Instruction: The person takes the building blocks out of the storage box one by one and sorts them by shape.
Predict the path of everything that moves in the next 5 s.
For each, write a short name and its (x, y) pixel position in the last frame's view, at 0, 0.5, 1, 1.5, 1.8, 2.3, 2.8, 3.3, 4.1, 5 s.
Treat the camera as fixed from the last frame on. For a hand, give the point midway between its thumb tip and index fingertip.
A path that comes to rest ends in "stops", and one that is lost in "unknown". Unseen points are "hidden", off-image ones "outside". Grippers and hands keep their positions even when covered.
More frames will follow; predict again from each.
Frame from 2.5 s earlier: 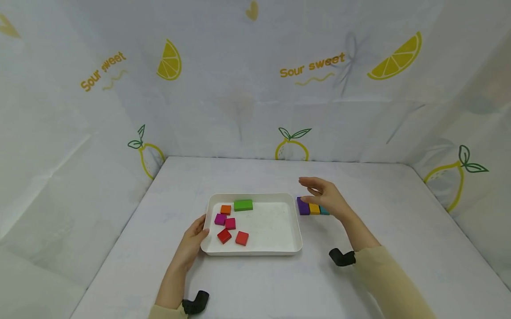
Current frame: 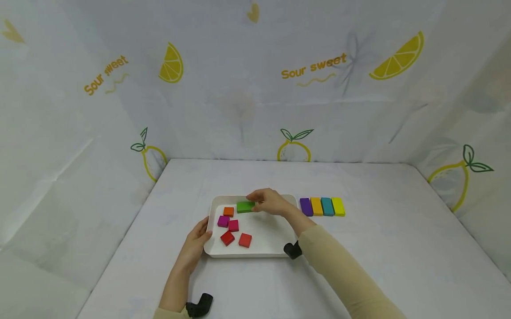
green rectangular block: (246, 206) (246, 207) (246, 207) (245, 208) (245, 207) (245, 207) (245, 208) (245, 207) (281, 188) (354, 203)
right hand: (255, 205) (255, 208) (258, 205) (257, 206) (255, 207) (255, 207) (255, 208) (255, 207) (293, 188) (367, 206)

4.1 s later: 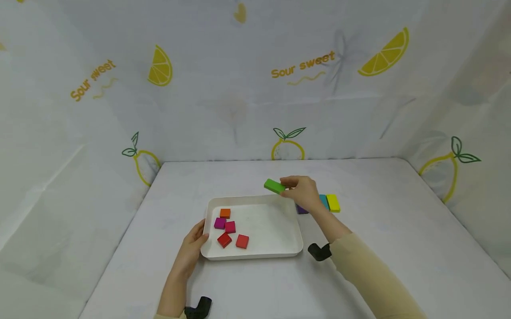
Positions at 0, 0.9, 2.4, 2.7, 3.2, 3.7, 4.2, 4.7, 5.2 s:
green rectangular block: (275, 187) (348, 199) (345, 203) stops
right hand: (287, 187) (361, 202) (358, 204) (351, 194) (305, 191) (263, 210) (251, 227) (246, 238) (245, 242)

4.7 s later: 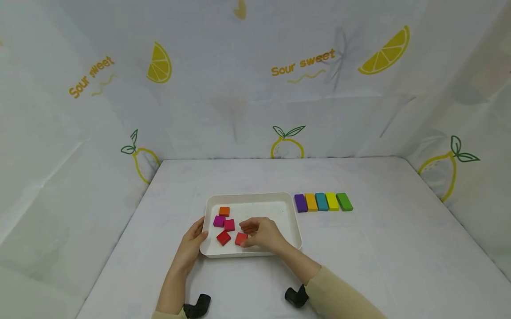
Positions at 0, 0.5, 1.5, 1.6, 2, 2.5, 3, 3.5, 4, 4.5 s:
light red square block: (241, 238) (241, 239) (242, 239) (242, 239) (258, 218) (295, 206) (305, 216) (305, 219) stops
right hand: (245, 236) (244, 240) (246, 239) (247, 239) (263, 218) (300, 206) (311, 215) (311, 219) stops

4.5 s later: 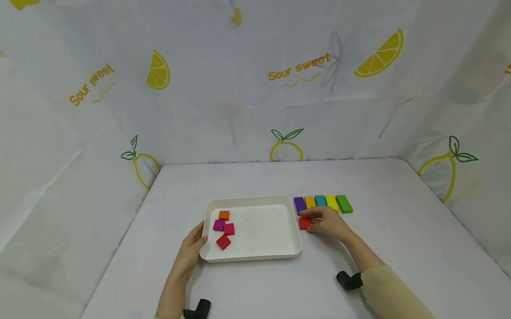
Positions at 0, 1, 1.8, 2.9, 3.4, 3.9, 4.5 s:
pink square block: (229, 229) (229, 229) (229, 229) (229, 229) (230, 229) (239, 220) (291, 204)
right hand: (310, 223) (271, 221) (239, 226) (234, 228) (235, 229) (246, 219) (299, 203)

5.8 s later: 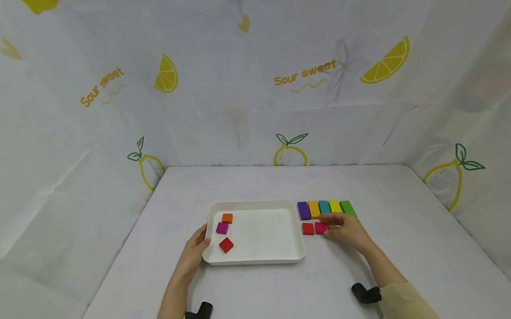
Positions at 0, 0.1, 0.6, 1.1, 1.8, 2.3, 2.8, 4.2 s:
right hand: (327, 225) (327, 226) (327, 227) (326, 228) (326, 220) (290, 216) (242, 235) (230, 244)

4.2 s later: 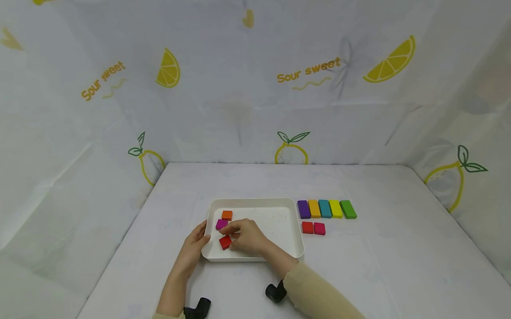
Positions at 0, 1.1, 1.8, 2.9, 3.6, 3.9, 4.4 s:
dark red square block: (225, 242) (244, 226) (293, 209) (333, 224) (332, 228) stops
right hand: (230, 242) (249, 224) (301, 206) (341, 222) (339, 225) (339, 226) (339, 222)

